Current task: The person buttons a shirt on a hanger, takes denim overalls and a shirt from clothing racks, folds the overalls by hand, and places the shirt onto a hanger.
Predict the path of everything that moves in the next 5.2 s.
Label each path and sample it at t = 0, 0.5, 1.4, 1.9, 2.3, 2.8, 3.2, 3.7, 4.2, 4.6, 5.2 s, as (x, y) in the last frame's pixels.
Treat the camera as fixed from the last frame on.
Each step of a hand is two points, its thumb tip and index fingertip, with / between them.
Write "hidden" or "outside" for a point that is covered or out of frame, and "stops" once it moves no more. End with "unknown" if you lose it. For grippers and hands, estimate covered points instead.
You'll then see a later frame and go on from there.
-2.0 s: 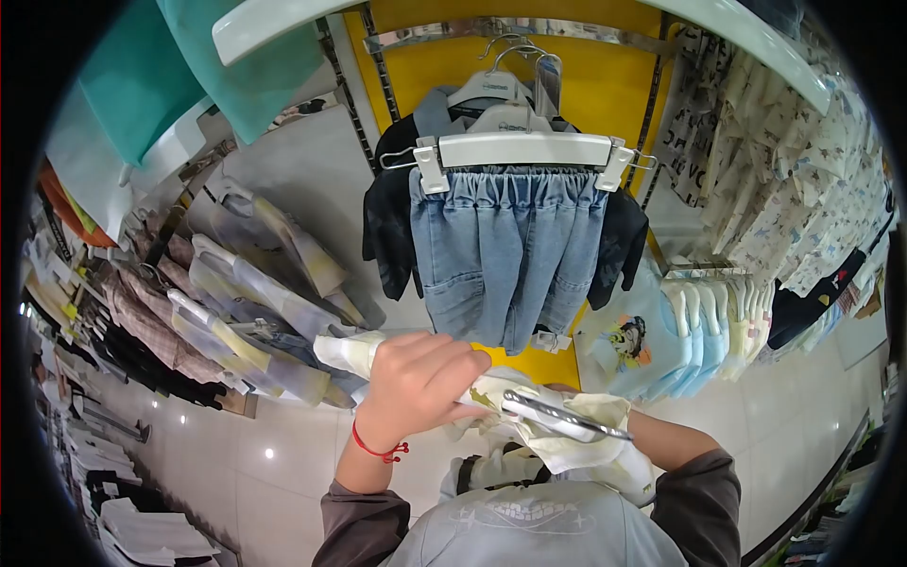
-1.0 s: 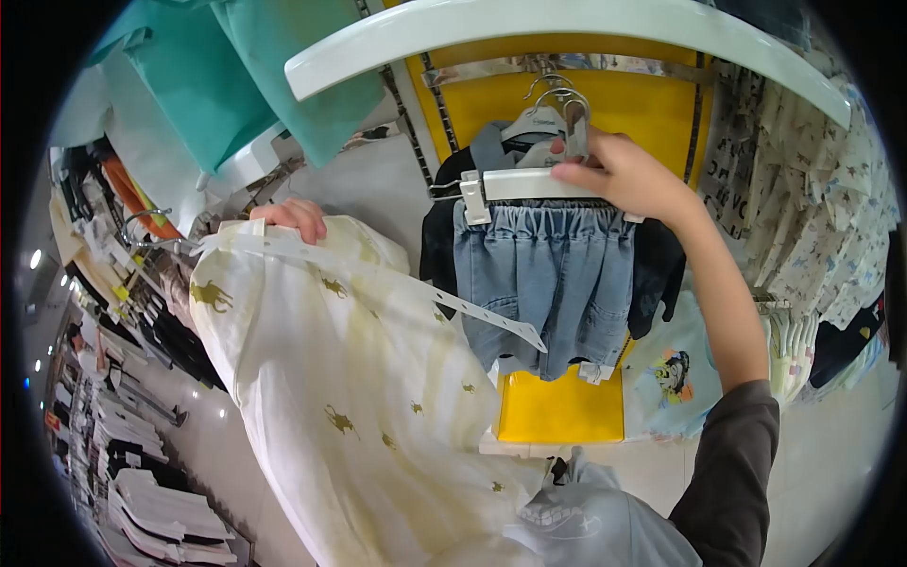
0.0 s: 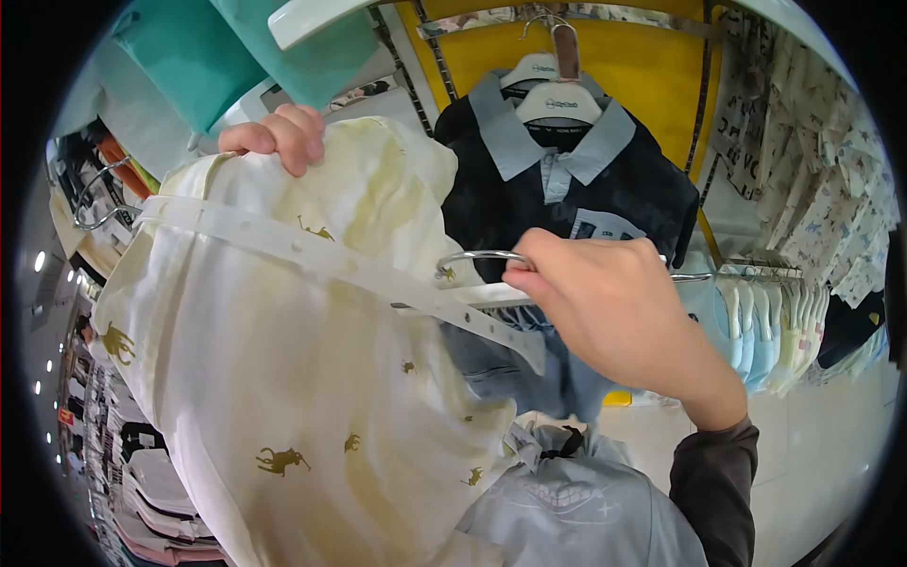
yellow and white collared shirt on hanger: (305, 354) (337, 381) (398, 402) (424, 383) (442, 355) (587, 293) (596, 254) (600, 241) (591, 254) (580, 270) (570, 273)
denim shorts on clip hanger: (527, 366) (569, 370) (585, 416) (578, 391) (551, 384) (565, 364) (574, 350) hidden hidden hidden hidden
left hand: (240, 190)/(264, 147) (284, 206)/(323, 153) (357, 215)/(398, 170) (396, 210)/(446, 166) (439, 184)/(463, 162) (526, 173)/(464, 138) (580, 155)/(516, 135) (571, 155)/(520, 138) (490, 248)/(477, 229) (529, 325)/(528, 317) (494, 348)/(497, 350)
right hand: (520, 283)/(545, 271) (570, 330)/(595, 325) (582, 347)/(580, 331) (537, 341)/(521, 325) (538, 354)/(518, 362) (578, 319)/(562, 274) (627, 260)/(621, 224) (639, 266)/(643, 244) (650, 313)/(655, 300) (652, 343)/(638, 337) (629, 349)/(635, 341)

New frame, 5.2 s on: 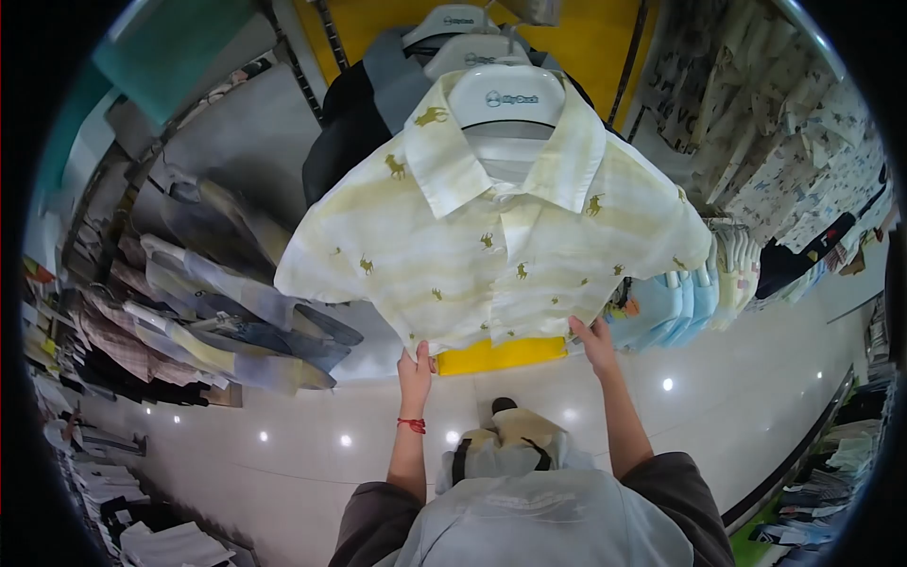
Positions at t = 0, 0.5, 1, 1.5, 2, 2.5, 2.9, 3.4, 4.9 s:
yellow and white collared shirt on hanger: (493, 248) (480, 236) (430, 234) (437, 222) (461, 227) (477, 234) (491, 228) (500, 220) (515, 240)
left hand: (424, 343)/(427, 344) (424, 379)/(420, 372) (405, 399)/(387, 397) (478, 245)/(455, 224) (475, 271)/(460, 261) (474, 298)/(469, 291) (483, 297)/(480, 282) (489, 289)/(482, 273) (511, 298)/(504, 300)
right hand: (572, 321)/(574, 309) (559, 324)/(607, 295) (483, 253)/(493, 245) (505, 282)/(504, 273) (498, 303)/(502, 298) (489, 300)/(496, 290) (506, 292)/(511, 282) (513, 285)/(518, 270) (530, 299)/(538, 285)

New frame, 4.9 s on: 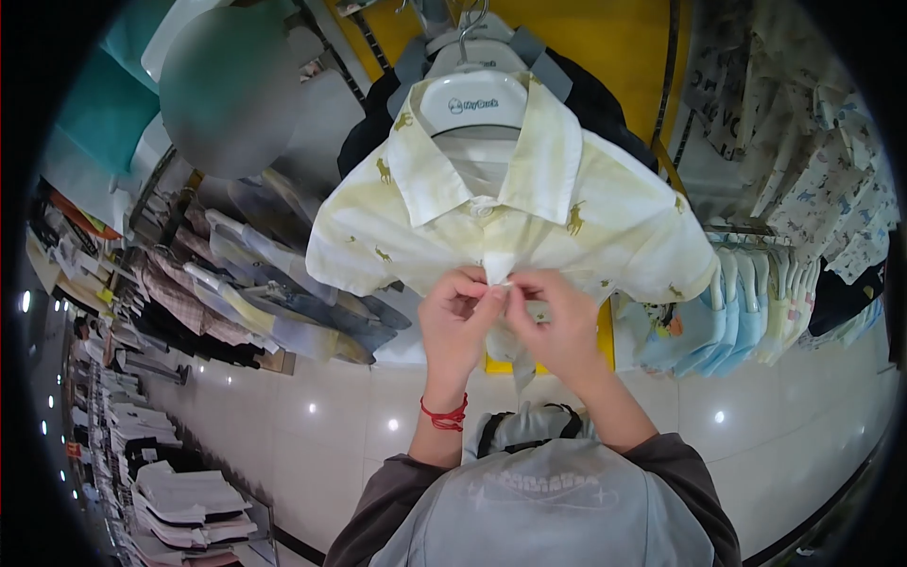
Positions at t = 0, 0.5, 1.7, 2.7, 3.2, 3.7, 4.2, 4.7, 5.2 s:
yellow and white collared shirt on hanger: (503, 234) (501, 238) (501, 229) (487, 250) (484, 249) (500, 245) (497, 241) (488, 256) (494, 249)
left hand: (496, 290)/(488, 291) (504, 302)/(493, 286) (498, 281)/(473, 256) (479, 332)/(471, 326) (466, 352)/(466, 340) (491, 356)/(496, 339) (494, 354)/(491, 346) (482, 361)/(481, 353) (485, 361)/(470, 341)
right hand: (514, 293)/(520, 280) (529, 290)/(529, 275) (521, 273)/(526, 269) (490, 349)/(499, 345) (484, 347)/(486, 346) (505, 358)/(505, 349) (498, 359)/(505, 345) (496, 363)/(499, 355) (538, 338)/(550, 316)

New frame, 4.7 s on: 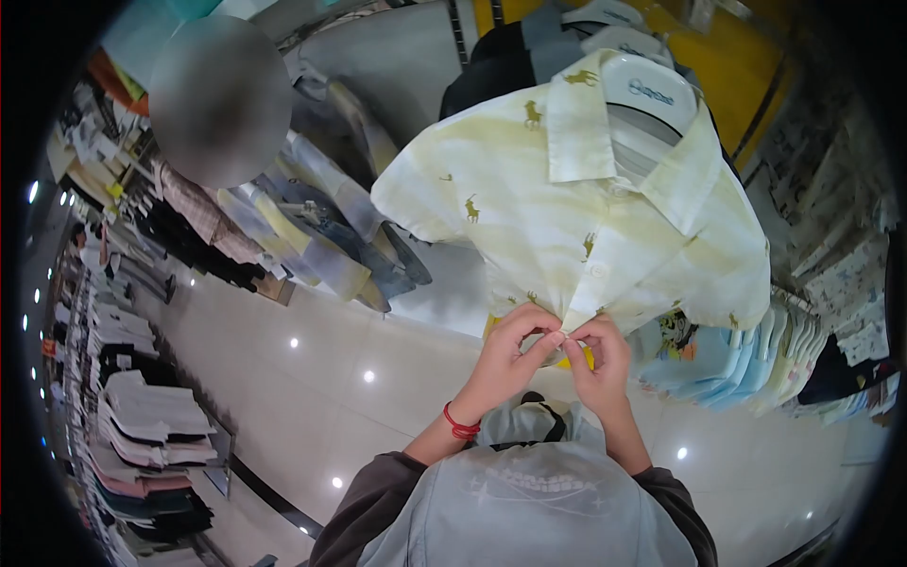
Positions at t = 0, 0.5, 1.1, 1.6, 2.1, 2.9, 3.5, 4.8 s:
yellow and white collared shirt on hanger: (588, 234) (587, 229) (588, 230) (583, 247) (571, 222) hidden hidden hidden
left hand: (556, 337)/(556, 329) (550, 338)/(539, 314) (499, 291)/(495, 295) (486, 325)/(487, 333) (633, 405)/(630, 411) (784, 461)/(781, 465) (847, 465)/(844, 469) unknown
right hand: (566, 342)/(573, 335) (601, 327)/(618, 309) (628, 334)/(629, 328) (628, 383)/(646, 368) (677, 455)/(706, 434) (781, 482)/(781, 479) (833, 484)/(832, 482) unknown

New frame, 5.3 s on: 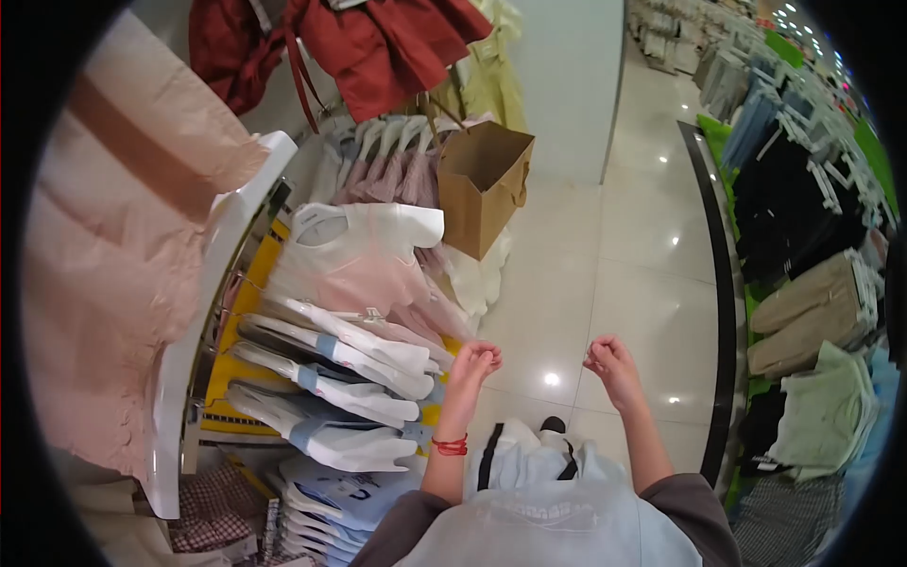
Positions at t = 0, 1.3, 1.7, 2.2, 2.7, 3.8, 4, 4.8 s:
denim overalls with white T-shirt: (312, 432) (312, 432) (312, 432) (312, 432) (312, 432) (329, 413) (327, 418) (320, 414)
left hand: (487, 358)/(492, 352) (478, 176)/(476, 177) (509, 208)/(505, 211) (468, 227)/(460, 229) (342, 411)/(324, 422) (391, 393)/(382, 403) (402, 397)/(383, 405) (368, 453)/(363, 451)
right hand: (595, 350)/(593, 350) (502, 141)/(500, 141) (505, 154)/(500, 153) (500, 143)/(498, 144) (438, 212)/(437, 213) (411, 394)/(399, 395) (402, 400)/(384, 399) (384, 390)/(377, 382)

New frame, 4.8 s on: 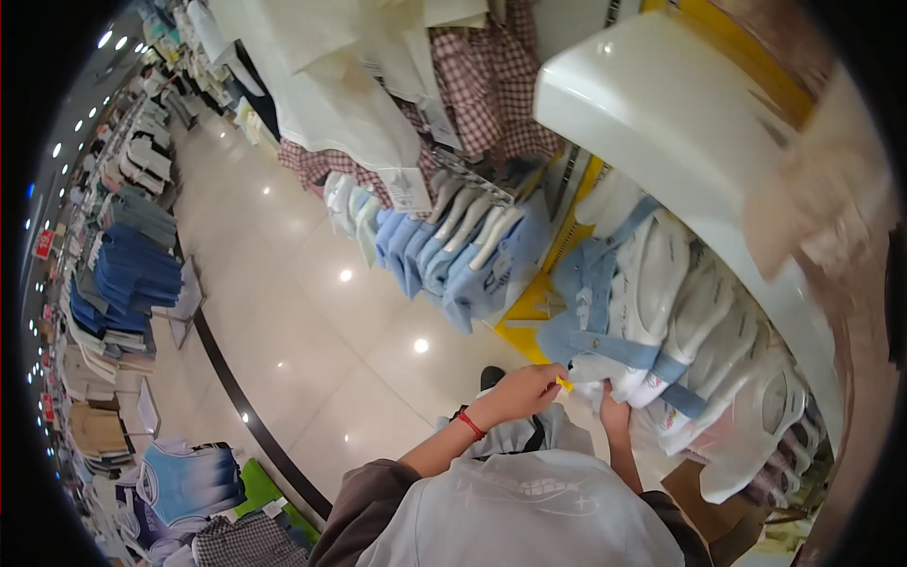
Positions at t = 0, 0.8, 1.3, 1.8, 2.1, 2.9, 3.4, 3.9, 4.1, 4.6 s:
pale green shirt on hanger: (368, 230) (368, 230) (379, 207) (377, 218) (369, 227) (365, 270) (385, 315) (373, 315) (373, 332) (369, 267)
left hand: (556, 388)/(559, 379) (412, 269)/(409, 257) (381, 215)/(372, 200) (366, 224)/(363, 215) (357, 229)/(356, 219) (362, 318)/(368, 292) (381, 389)/(396, 360) (360, 361)/(364, 357) (346, 247)/(350, 239) (380, 217)/(398, 204)
right hand: (604, 383)/(613, 373) (576, 359)/(577, 353) (537, 360)/(541, 360) (410, 321)/(420, 318) (364, 270)/(376, 262) (353, 277)/(385, 264) (380, 335)/(394, 319) (368, 351)/(375, 333) (358, 345)/(368, 326) (357, 276)/(373, 271)

